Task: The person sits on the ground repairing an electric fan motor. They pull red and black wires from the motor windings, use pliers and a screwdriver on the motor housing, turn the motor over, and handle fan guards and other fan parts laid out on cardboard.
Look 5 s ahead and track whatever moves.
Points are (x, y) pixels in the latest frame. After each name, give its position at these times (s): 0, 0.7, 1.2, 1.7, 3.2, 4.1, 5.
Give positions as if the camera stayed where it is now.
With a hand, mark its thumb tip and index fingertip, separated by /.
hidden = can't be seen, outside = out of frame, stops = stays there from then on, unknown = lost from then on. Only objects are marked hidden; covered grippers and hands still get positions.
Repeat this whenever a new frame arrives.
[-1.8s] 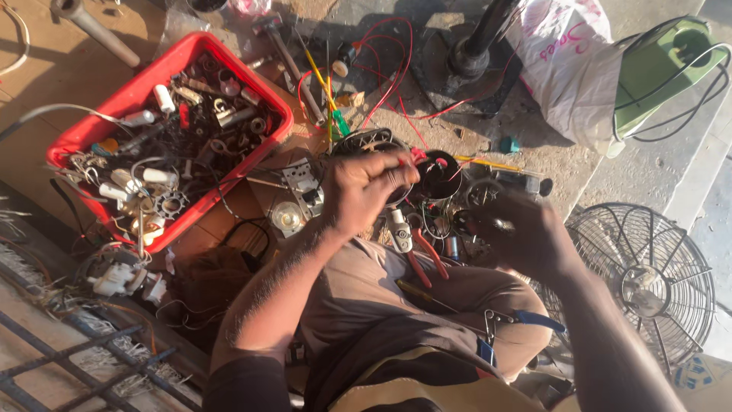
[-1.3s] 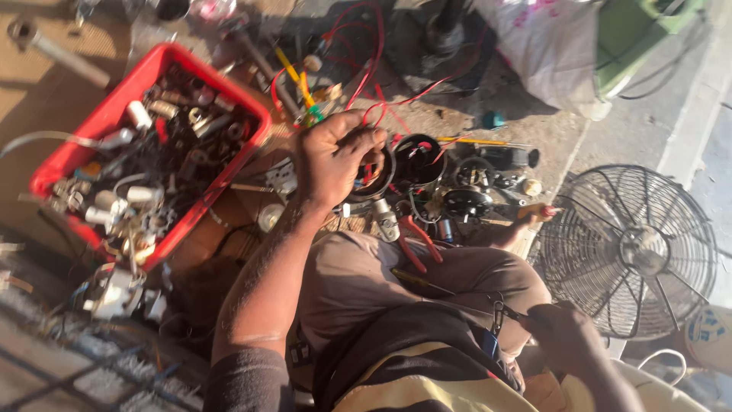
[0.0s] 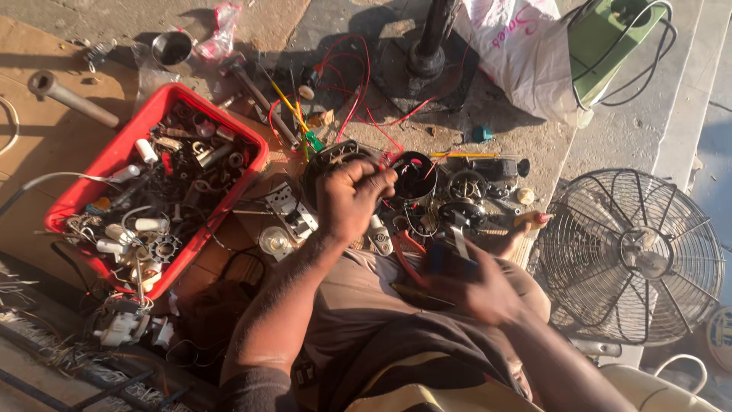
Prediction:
blue-handled wire stripper: (455, 257) (411, 222) (424, 224) (438, 219) (462, 178) (430, 213) (432, 209)
red and black motor wires: (395, 167) (407, 177) (404, 181) (408, 181) (415, 198) (425, 203) (429, 212)
left hand: (393, 174)/(390, 179) (397, 187)/(399, 186) (400, 187)/(401, 182) (401, 189)/(402, 184) (405, 205)/(414, 192) (414, 194)/(419, 194) (419, 202)/(420, 196)
right hand: (431, 285)/(434, 255) (393, 250)/(392, 244) (404, 251)/(399, 238) (407, 242)/(406, 234) (429, 195)/(424, 194) (409, 236)/(419, 207) (430, 233)/(436, 192)

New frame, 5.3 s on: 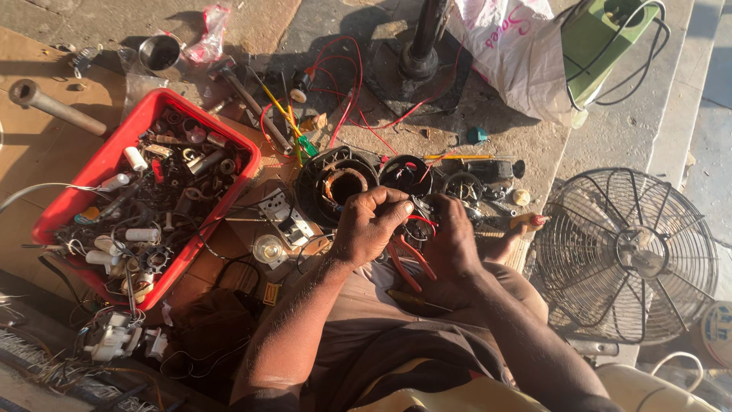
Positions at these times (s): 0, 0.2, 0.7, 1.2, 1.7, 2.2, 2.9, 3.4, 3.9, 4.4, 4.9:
blue-handled wire stripper: (426, 211) (510, 199) (421, 227) (417, 217) (417, 215) (422, 211) (442, 204) (430, 203) (431, 202) (431, 200) (530, 197)
red and black motor wires: (419, 219) (393, 214) (407, 171) (414, 174) (416, 174) (417, 181) (411, 170) (422, 177) (426, 175) (426, 175) (394, 197)
left hand: (411, 207)/(411, 203) (382, 196)/(384, 196) (389, 170)/(387, 171) (399, 177)/(392, 176) (401, 176)/(394, 177) (414, 196)/(405, 183) (395, 179)/(394, 171) (414, 184)/(416, 179) (419, 188)/(420, 184) (421, 188)/(420, 184) (410, 204)/(394, 179)
right hand: (421, 228)/(431, 199) (487, 211)/(502, 185) (409, 247)/(422, 204) (410, 240)/(427, 192) (403, 236)/(428, 198) (419, 230)/(426, 196) (436, 224)/(440, 181) (433, 225)/(439, 175) (440, 228)/(442, 181) (436, 225)/(441, 187) (513, 215)/(518, 188)

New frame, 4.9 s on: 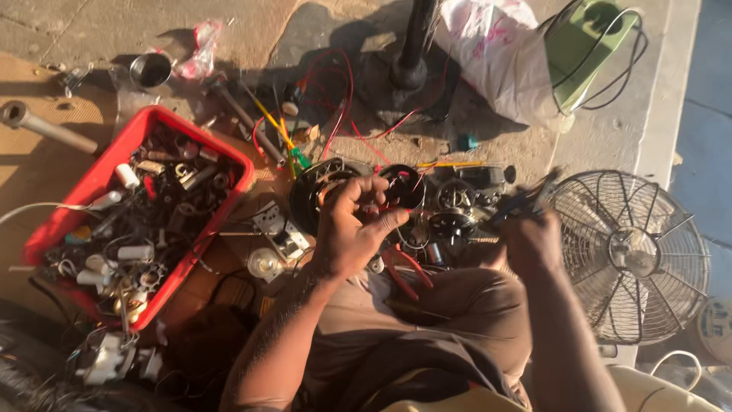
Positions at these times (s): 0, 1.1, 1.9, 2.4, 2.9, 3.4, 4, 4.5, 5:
blue-handled wire stripper: (523, 203) (439, 222) (435, 223) (570, 209) (519, 307) (502, 319) (506, 331) (525, 337) (526, 344)
red and black motor wires: (389, 208) (427, 203) (425, 206) (397, 209) (385, 213) (386, 216) (346, 254) (343, 252) (351, 263)
left hand: (405, 214)/(388, 190) (425, 207)/(422, 194) (427, 210)/(428, 203) (393, 205)/(394, 195) (299, 209)/(308, 213) (357, 200)/(365, 200) (342, 282)/(350, 283) (330, 285)/(341, 294) (348, 302)/(361, 309)
right hand: (507, 221)/(511, 194) (437, 247)/(444, 200) (434, 246)/(443, 207) (540, 211)/(549, 198) (498, 325)/(536, 289) (474, 339)/(535, 292) (481, 351)/(524, 287) (493, 350)/(533, 294) (519, 325)/(532, 331)

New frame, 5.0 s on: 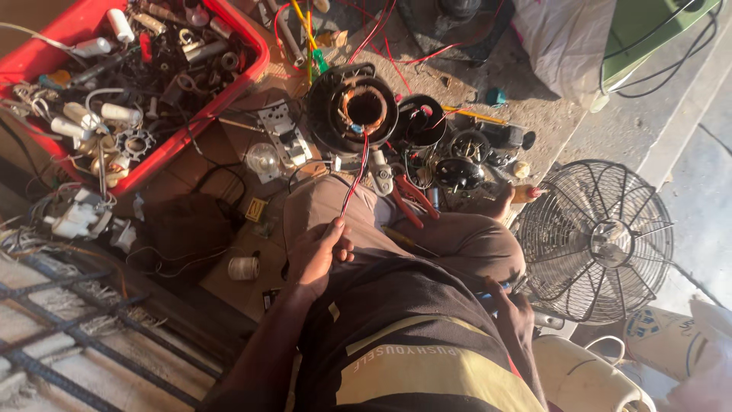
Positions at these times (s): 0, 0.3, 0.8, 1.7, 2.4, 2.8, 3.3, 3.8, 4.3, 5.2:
blue-handled wire stripper: (499, 293) (510, 306) (518, 299) (466, 295) (466, 288) stops
rotor with shaft and black end cover: (457, 174) (457, 174) (457, 174) (457, 174) (451, 182) (489, 168) (475, 168) (461, 174) (463, 173) (464, 189)
red and black motor wires: (358, 177) (359, 184) (394, 162) stops
left hand: (339, 220)/(348, 231) (341, 231)/(338, 235) (297, 242)/(288, 236) (313, 193)/(313, 190) (331, 222)/(331, 220) (341, 203)/(340, 197) (471, 155)/(470, 122) (451, 155)/(451, 120) (440, 167)/(442, 112) (459, 211)/(444, 157)
right hand: (491, 280)/(499, 289) (514, 301)/(509, 300) (524, 304)/(527, 295) (457, 331)/(476, 291) (460, 161)/(451, 164) (501, 182)/(487, 166) (482, 212)/(468, 170) (465, 211)/(456, 165) (465, 210)/(457, 166) (496, 220)/(449, 175)

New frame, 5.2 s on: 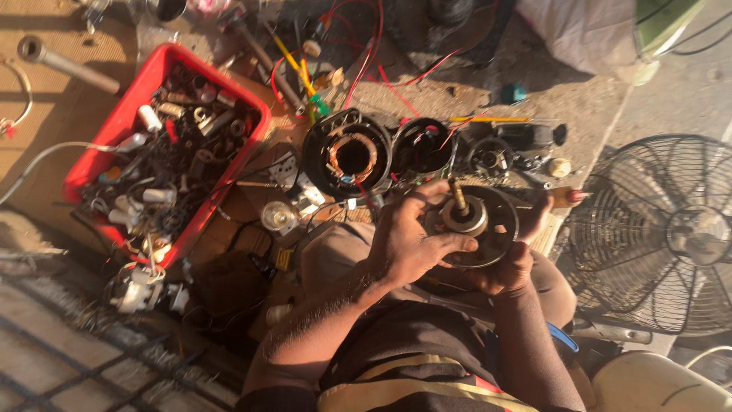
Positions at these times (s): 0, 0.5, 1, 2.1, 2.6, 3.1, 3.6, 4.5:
black motor housing with copper windings: (351, 154) (350, 158) (340, 161) (367, 240) (381, 247) (396, 249) (399, 234) (402, 246)
rotor with shaft and black end cover: (472, 223) (495, 194) (485, 204) (458, 252) (433, 248) (425, 246) (426, 235) (414, 240)
red and black motor wires: (366, 197) (366, 197) (395, 244) (345, 353) (339, 342) (340, 329) (345, 326) (351, 322)
left hand: (473, 246)/(452, 186) (381, 139)/(305, 119) (366, 157)/(290, 125) (349, 227)/(349, 206) (380, 253)/(381, 202) (394, 256)/(387, 212) (381, 232)/(377, 208) (384, 247)/(404, 226)
right hand: (520, 248)/(465, 200) (552, 200)/(487, 176) (528, 225)/(539, 187) (474, 299)/(475, 204) (431, 297)/(446, 206) (425, 298)/(439, 205) (427, 257)/(428, 194) (412, 281)/(426, 208)

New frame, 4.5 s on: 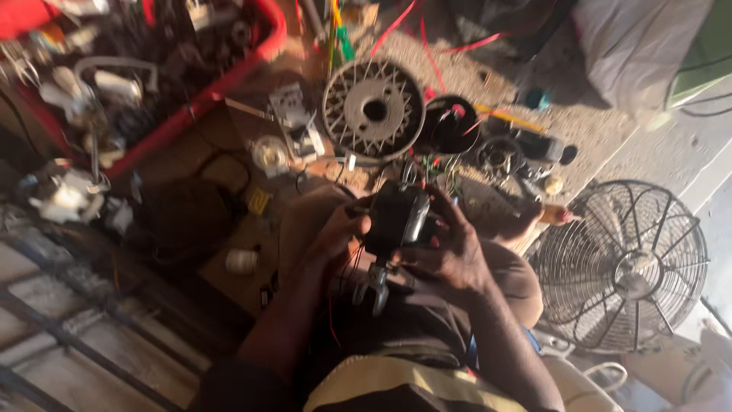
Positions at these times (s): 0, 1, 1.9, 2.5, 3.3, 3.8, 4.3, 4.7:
rotor with shaft and black end cover: (419, 222) (425, 224) (410, 226) (411, 225) (421, 228) (419, 231) (409, 234) (407, 233)
red and black motor wires: (336, 292) (344, 292) (324, 293) (327, 292) (332, 288) (326, 291) (318, 283) (315, 281)
left hand: (376, 219)/(393, 201) (377, 232)/(397, 200) (351, 197)/(384, 218) (355, 217)/(387, 215) (375, 213)/(383, 228) (367, 218)/(393, 218) (366, 208)/(388, 217) (361, 204)/(388, 211)
right hand: (397, 261)/(428, 190) (407, 265)/(430, 188) (467, 204)/(448, 194) (385, 262)/(429, 191) (400, 269)/(433, 191) (395, 274)/(428, 191) (386, 277)/(420, 189) (384, 278)/(417, 191)

